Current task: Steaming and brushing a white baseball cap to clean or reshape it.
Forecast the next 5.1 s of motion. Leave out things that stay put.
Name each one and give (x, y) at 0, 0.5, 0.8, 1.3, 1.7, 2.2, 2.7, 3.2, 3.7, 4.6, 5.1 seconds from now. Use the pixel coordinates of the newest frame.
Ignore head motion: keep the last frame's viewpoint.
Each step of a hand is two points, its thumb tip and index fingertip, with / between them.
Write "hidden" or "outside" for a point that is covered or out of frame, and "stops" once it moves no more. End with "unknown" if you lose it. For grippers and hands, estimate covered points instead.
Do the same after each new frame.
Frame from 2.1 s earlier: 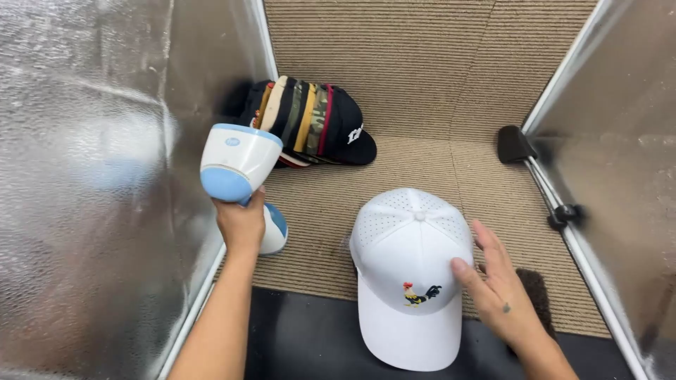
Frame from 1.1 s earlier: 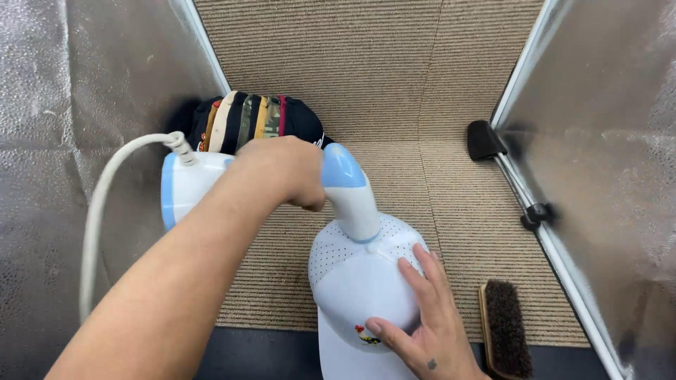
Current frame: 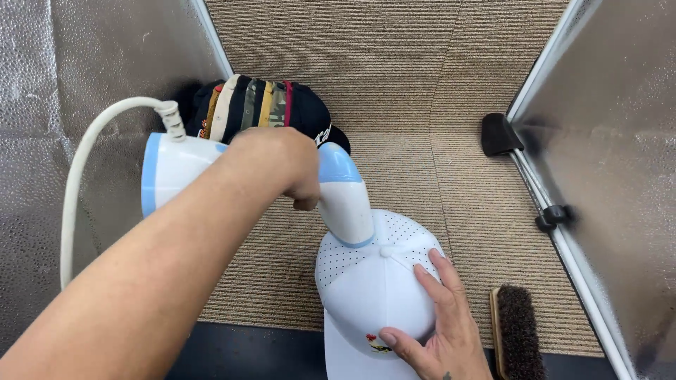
white and blue handheld steamer: (259, 174) (323, 161) (354, 158) (256, 176) (283, 175) (292, 164) (255, 240) (231, 325) (244, 346) (283, 225) (245, 263)
white baseball cap with rooster: (380, 293) (380, 292) (381, 292) (381, 293) (379, 295) (378, 299) (382, 306) (379, 307) (383, 306) (381, 294) (378, 301)
left hand: (299, 207)/(293, 185) (357, 192)/(359, 173) (394, 195)/(397, 172) (291, 207)/(287, 181) (331, 196)/(327, 178) (328, 188)/(329, 182) (294, 236)/(292, 212) (268, 304)/(260, 298) (279, 329)/(273, 327) (302, 231)/(300, 232) (264, 273)/(257, 273)
right hand: (388, 337)/(418, 269) (386, 338)/(419, 270) (387, 338)/(418, 270) (388, 336)/(419, 269) (386, 337)/(418, 270) (390, 336)/(420, 268) (408, 262)/(427, 262) (393, 258)/(393, 223) (395, 258)/(395, 225) (398, 263)/(395, 231) (391, 259)/(393, 227)

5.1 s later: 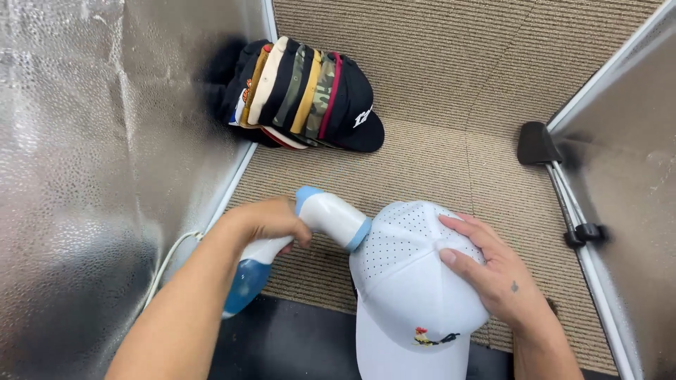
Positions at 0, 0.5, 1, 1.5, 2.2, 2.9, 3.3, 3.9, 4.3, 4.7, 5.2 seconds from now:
white and blue handheld steamer: (285, 234) (308, 193) (330, 160) (324, 158) (361, 165) (275, 319) (295, 242) (269, 277) (291, 306) (329, 260) (294, 313)
white baseball cap with rooster: (417, 292) (419, 300) (419, 294) (419, 300) (424, 298) (421, 301) (421, 295) (423, 307) (428, 319) (428, 312) (440, 281)
left hand: (304, 248)/(296, 246) (357, 190)/(342, 168) (374, 167)/(372, 155) (380, 167)/(372, 144) (405, 165)/(400, 156) (309, 310)/(303, 299) (323, 244)/(319, 234) (320, 277)/(306, 246) (325, 280)/(311, 285) (345, 228)/(344, 224) (302, 279)/(317, 250)
right hand: (444, 253)/(440, 220) (439, 255)/(453, 211) (435, 253)/(458, 208) (437, 253)/(467, 214) (429, 251)/(460, 213) (445, 259)/(457, 211) (446, 259)/(460, 212) (441, 257)/(471, 221) (424, 321)/(475, 252) (462, 344)/(502, 283) (508, 263)/(516, 230)

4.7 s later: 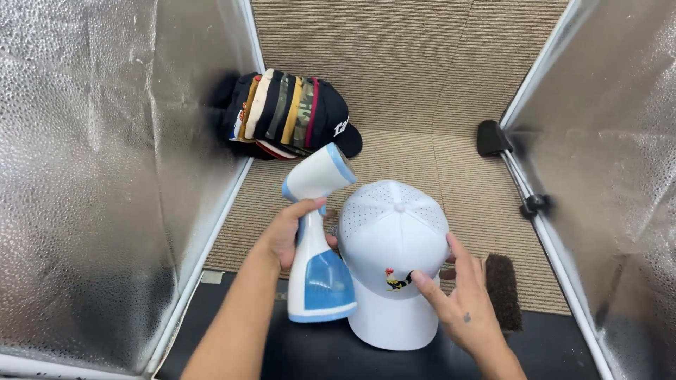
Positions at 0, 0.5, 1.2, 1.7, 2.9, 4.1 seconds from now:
white and blue handheld steamer: (315, 232) (288, 269) (285, 256) (308, 259) (312, 310) (294, 245)
white baseball cap with rooster: (394, 261) (403, 238) (409, 236) (416, 238) (405, 234) (402, 233)
left hand: (324, 202)/(326, 205) (291, 237)/(304, 224) (311, 272)/(284, 236) (354, 239)/(358, 235) (332, 316)/(304, 299) (322, 229)/(317, 227)
right hand: (417, 275)/(451, 235) (445, 209)/(458, 193) (431, 186)/(430, 169) (402, 188)/(400, 180) stops

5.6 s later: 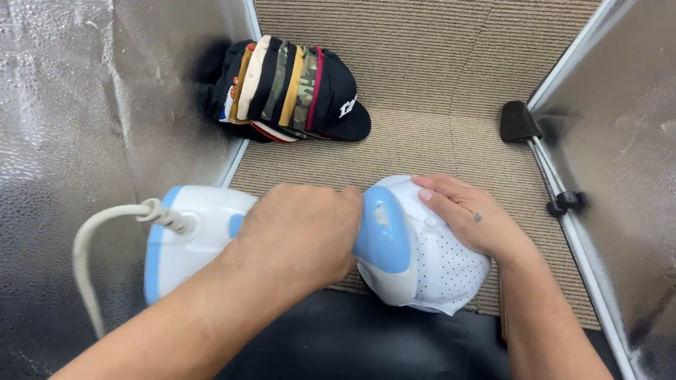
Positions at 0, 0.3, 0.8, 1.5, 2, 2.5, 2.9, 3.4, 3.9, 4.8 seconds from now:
white and blue handheld steamer: (285, 237) (302, 231) (349, 274) (296, 312) (319, 312) (317, 335) (310, 318) (306, 293) (282, 269) (289, 236)
white baseball cap with rooster: (427, 244) (431, 246) (416, 223) (425, 243) (418, 241) (416, 243) (417, 239) (416, 238) (417, 240) (421, 245)
left hand: (343, 240)/(340, 206) (351, 218)/(351, 203) (414, 255)/(416, 255) (304, 295)/(311, 291) (349, 282)/(350, 291) (355, 341)/(334, 286) (339, 327)/(339, 295) (335, 288)/(328, 292) (321, 255)/(315, 255) (337, 237)/(328, 218)

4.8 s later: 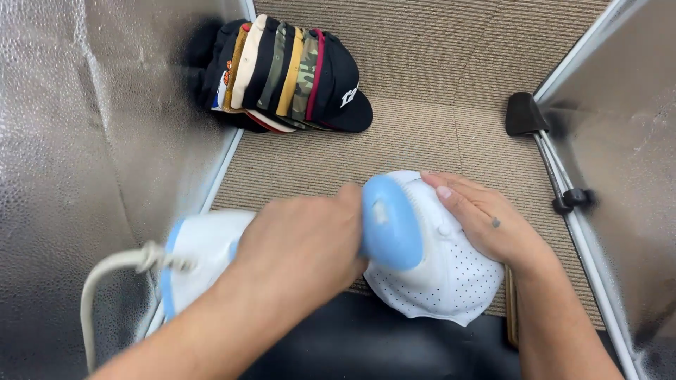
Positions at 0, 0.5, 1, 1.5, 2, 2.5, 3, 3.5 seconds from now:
white and blue handheld steamer: (301, 245) (238, 250) (211, 167) (209, 182) (212, 187) stops
white baseball cap with rooster: (438, 250) (432, 249) (434, 244) (436, 246) (434, 244) (424, 271) (410, 272) (394, 260)
wooden brush with dark bristles: (512, 306) (512, 306) (512, 306) (512, 306) (512, 306) (512, 306) (512, 306) (532, 302)
left hand: (351, 243)/(341, 222) (266, 249)/(235, 212) (222, 165)/(199, 159) (238, 182)/(181, 176) (460, 352)/(387, 302) (366, 171)/(373, 184) (343, 269)/(312, 245) (358, 314)/(351, 301)
right hand: (439, 189)/(422, 176) (442, 188)/(427, 173) (448, 177)/(429, 173) (451, 181)/(432, 176) (457, 172)/(427, 167) (493, 269)/(496, 246) (537, 307)/(580, 288) (525, 325)/(532, 328)

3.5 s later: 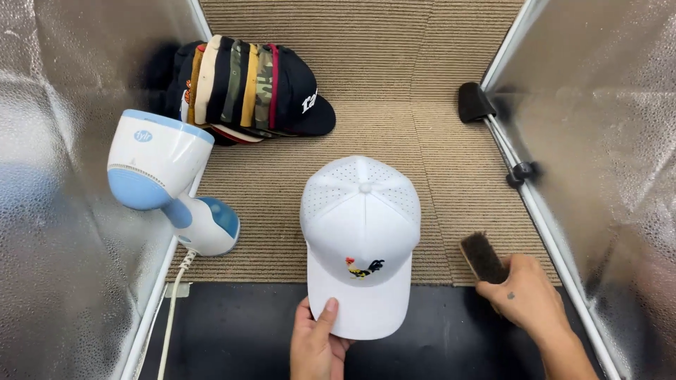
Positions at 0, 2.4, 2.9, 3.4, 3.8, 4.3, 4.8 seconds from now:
wooden brush with dark bristles: (487, 266) (356, 210) (348, 190) (374, 170) (392, 155) (367, 173) (401, 158)
right hand: (484, 288)/(491, 290) (367, 236)/(348, 218) (362, 203)/(350, 187) (385, 171)/(373, 156) (400, 152)/(391, 135) (377, 172)/(363, 152) (408, 149)/(399, 138)

